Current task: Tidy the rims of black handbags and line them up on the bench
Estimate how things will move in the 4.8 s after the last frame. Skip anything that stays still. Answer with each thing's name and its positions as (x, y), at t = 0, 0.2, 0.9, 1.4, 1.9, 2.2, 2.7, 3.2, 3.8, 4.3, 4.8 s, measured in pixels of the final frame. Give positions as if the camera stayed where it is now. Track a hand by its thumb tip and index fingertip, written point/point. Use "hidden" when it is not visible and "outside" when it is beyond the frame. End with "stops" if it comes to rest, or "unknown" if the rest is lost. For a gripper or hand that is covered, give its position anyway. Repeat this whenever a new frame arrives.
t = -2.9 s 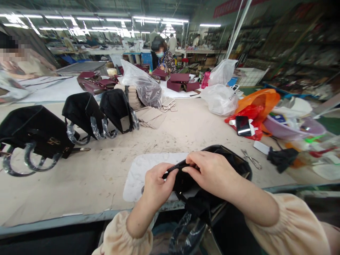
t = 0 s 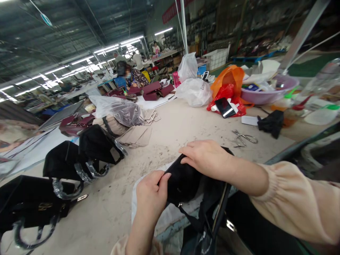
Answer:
left hand: (166, 174)/(167, 179) (167, 175)/(168, 179) (174, 172)/(172, 179) (171, 169)/(171, 180) (175, 172)/(173, 183) (175, 173)/(174, 183) (174, 172)/(172, 182) (175, 172)/(172, 184) (172, 187)/(174, 179) (166, 178)/(168, 188) (179, 173)/(177, 166)
right hand: (183, 159)/(185, 156) (183, 158)/(186, 157) (183, 157)/(188, 158) (187, 171)/(172, 165) (189, 154)/(183, 153) (184, 150)/(189, 155) (189, 155)/(194, 155) (189, 152)/(196, 152) (189, 152)/(191, 150) stops

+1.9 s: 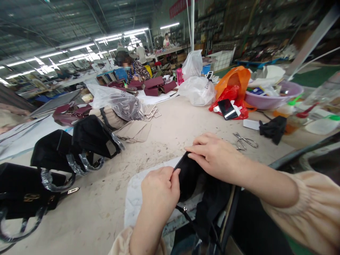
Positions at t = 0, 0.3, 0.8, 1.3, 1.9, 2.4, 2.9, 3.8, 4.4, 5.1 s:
black handbag: (205, 193) (207, 192) (205, 190) (206, 190) (202, 189) (203, 191) (203, 188) (201, 185) (200, 184) (197, 183)
left hand: (175, 171)/(172, 182) (176, 172)/(174, 183) (174, 171)/(172, 181) (175, 171)/(171, 184) (173, 187)/(174, 178) (166, 178)/(167, 188) (181, 173)/(178, 165) (186, 156)/(181, 164) (187, 155)/(181, 164) (194, 144)/(187, 150)
right hand: (192, 153)/(186, 152) (188, 149)/(192, 154) (192, 154)/(197, 154) (192, 151)/(199, 152) (192, 151)/(193, 150) (192, 151)/(194, 150) (191, 151)/(196, 151) (203, 144)/(202, 142) (202, 143)/(205, 145) (236, 164)/(232, 139)

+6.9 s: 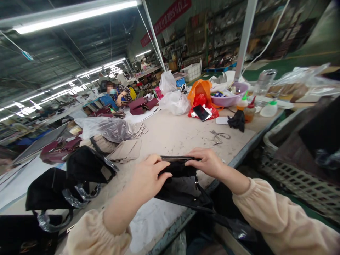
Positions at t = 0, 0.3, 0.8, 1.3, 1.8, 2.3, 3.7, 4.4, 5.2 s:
black handbag: (180, 184) (177, 182) (176, 178) (175, 176) (174, 177) (174, 179) (173, 179) (174, 176) (174, 176)
left hand: (168, 172)/(169, 167) (178, 166)/(175, 165) (172, 157)/(172, 161) (173, 157)/(171, 162) (172, 158)/(171, 164) (172, 159)/(171, 164) (171, 159)/(171, 163) (172, 156)/(170, 161) (172, 155)/(169, 159)
right hand: (186, 163)/(183, 160) (186, 162)/(183, 159) (184, 157)/(182, 156) (187, 154)/(185, 152) (187, 157)/(180, 152) (190, 158)/(186, 154) (184, 158)/(180, 150) (181, 158)/(182, 157) (180, 154)/(184, 157)

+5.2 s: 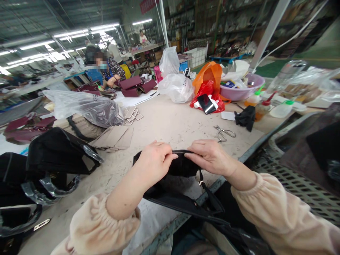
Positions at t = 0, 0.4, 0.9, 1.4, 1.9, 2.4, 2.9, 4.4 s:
black handbag: (176, 184) (176, 182) (175, 181) (177, 179) (177, 179) (178, 179) stops
left hand: (175, 155)/(171, 160) (175, 151)/(170, 157) (175, 150)/(170, 156) (174, 148)/(170, 155) (175, 148)/(170, 154) (176, 149)/(172, 156) (181, 155)/(177, 156) (176, 148)/(172, 153)
right hand: (187, 156)/(190, 159) (187, 154)/(192, 158) (187, 164)/(185, 149) (187, 153)/(193, 156) (190, 153)/(189, 152) (190, 149)/(189, 151) (195, 151)/(187, 140) (196, 152)/(188, 148)

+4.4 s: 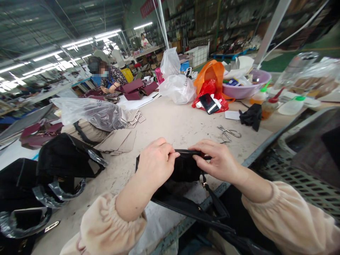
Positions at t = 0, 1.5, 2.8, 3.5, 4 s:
black handbag: (181, 184) (172, 182) (172, 193) (172, 197) (171, 200)
left hand: (177, 153)/(172, 157) (165, 150)/(162, 154) (163, 155)/(160, 159) (163, 158)/(160, 162) (163, 158)/(160, 163)
right hand: (197, 156)/(189, 152) (185, 149)/(188, 154) (176, 158)/(184, 164) (172, 162)/(181, 164) (181, 165)/(186, 170)

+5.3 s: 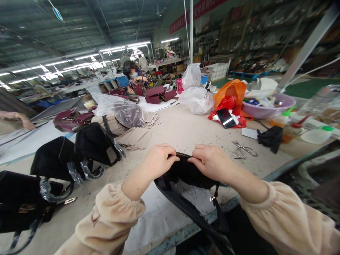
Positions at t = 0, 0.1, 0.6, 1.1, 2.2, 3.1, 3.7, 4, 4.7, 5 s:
black handbag: (189, 188) (188, 189) (188, 189) (188, 193) (191, 193) (199, 190) (202, 192) stops
left hand: (178, 158)/(176, 160) (177, 156)/(174, 160) (177, 153)/(173, 157) (176, 154)/(172, 158) (175, 154)/(174, 158) (181, 151)/(180, 155) (183, 160)/(177, 156) (183, 152)/(180, 156) stops
right hand: (190, 159)/(196, 163) (190, 159)/(196, 163) (190, 158)/(197, 163) (188, 160)/(195, 166) (184, 159)/(192, 164) (184, 154)/(191, 159) (187, 155)/(194, 161) (193, 156)/(200, 164) (190, 157)/(200, 164) (188, 153)/(193, 157)

